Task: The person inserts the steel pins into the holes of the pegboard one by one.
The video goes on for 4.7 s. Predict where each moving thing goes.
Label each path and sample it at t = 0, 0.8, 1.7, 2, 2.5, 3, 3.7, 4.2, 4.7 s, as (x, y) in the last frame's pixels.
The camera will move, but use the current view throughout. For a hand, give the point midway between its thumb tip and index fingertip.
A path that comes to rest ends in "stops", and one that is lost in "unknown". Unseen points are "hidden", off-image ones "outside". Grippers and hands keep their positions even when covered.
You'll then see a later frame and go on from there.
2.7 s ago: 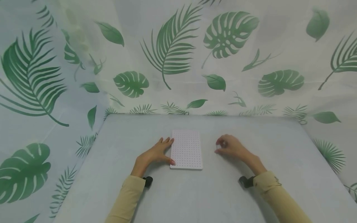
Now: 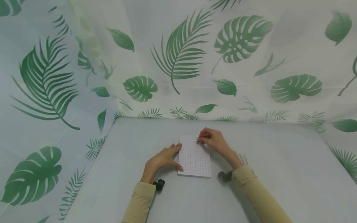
steel pin: hidden hidden hidden hidden hidden (232, 154) (231, 154) (230, 153) (225, 148)
right hand: (205, 139) (207, 140) (220, 145) (225, 147) (234, 151) (237, 155) (237, 155) (237, 151) (231, 147)

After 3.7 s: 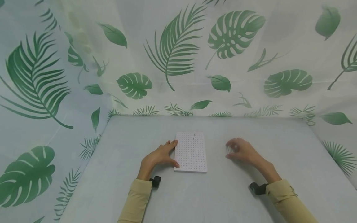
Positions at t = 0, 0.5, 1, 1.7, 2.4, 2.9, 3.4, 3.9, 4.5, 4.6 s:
steel pin: (226, 149) (225, 149) (220, 144) (210, 140) (202, 137) (197, 137) stops
right hand: (232, 150) (232, 146) (226, 143) (216, 138) (209, 134) (205, 134) (203, 135) (204, 137) (212, 139) (213, 139)

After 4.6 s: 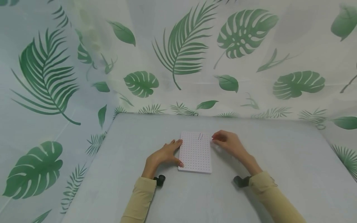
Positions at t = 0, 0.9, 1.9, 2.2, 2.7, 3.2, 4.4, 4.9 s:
steel pin: hidden hidden (231, 150) (231, 150) (230, 149) (226, 146) (213, 142) (209, 141)
right hand: (219, 140) (229, 146) (236, 151) (236, 151) (236, 147) (233, 146) (220, 141) (216, 139)

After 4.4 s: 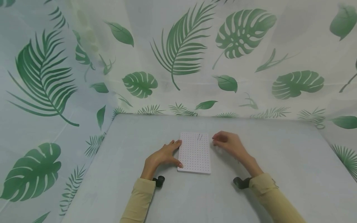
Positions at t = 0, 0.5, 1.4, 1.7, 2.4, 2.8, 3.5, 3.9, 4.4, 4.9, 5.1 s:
steel pin: (213, 142) (208, 142) (200, 140) stops
right hand: (219, 141) (215, 139) (207, 137) (206, 137) (206, 139) (210, 139) (221, 139) (227, 139) (233, 143) (238, 147) (238, 149)

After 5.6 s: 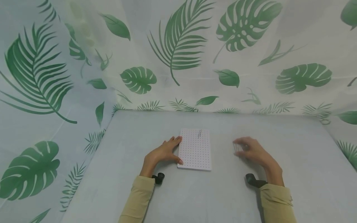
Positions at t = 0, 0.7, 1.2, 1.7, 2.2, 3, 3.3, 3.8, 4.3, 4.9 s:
steel pin: (234, 147) (238, 144) (235, 142) (230, 141) (219, 140) (208, 136) (206, 136) (203, 135) stops
right hand: (239, 148) (245, 141) (242, 139) (237, 136) (226, 135) (214, 133) (213, 132) (210, 132) stops

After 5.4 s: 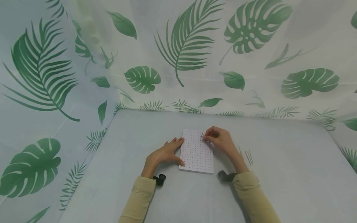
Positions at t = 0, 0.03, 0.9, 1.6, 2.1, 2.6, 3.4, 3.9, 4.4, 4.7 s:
right hand: (210, 136) (211, 136) (224, 138) (235, 138) (244, 142) (244, 148) (245, 148) (246, 147) (248, 144) (247, 143)

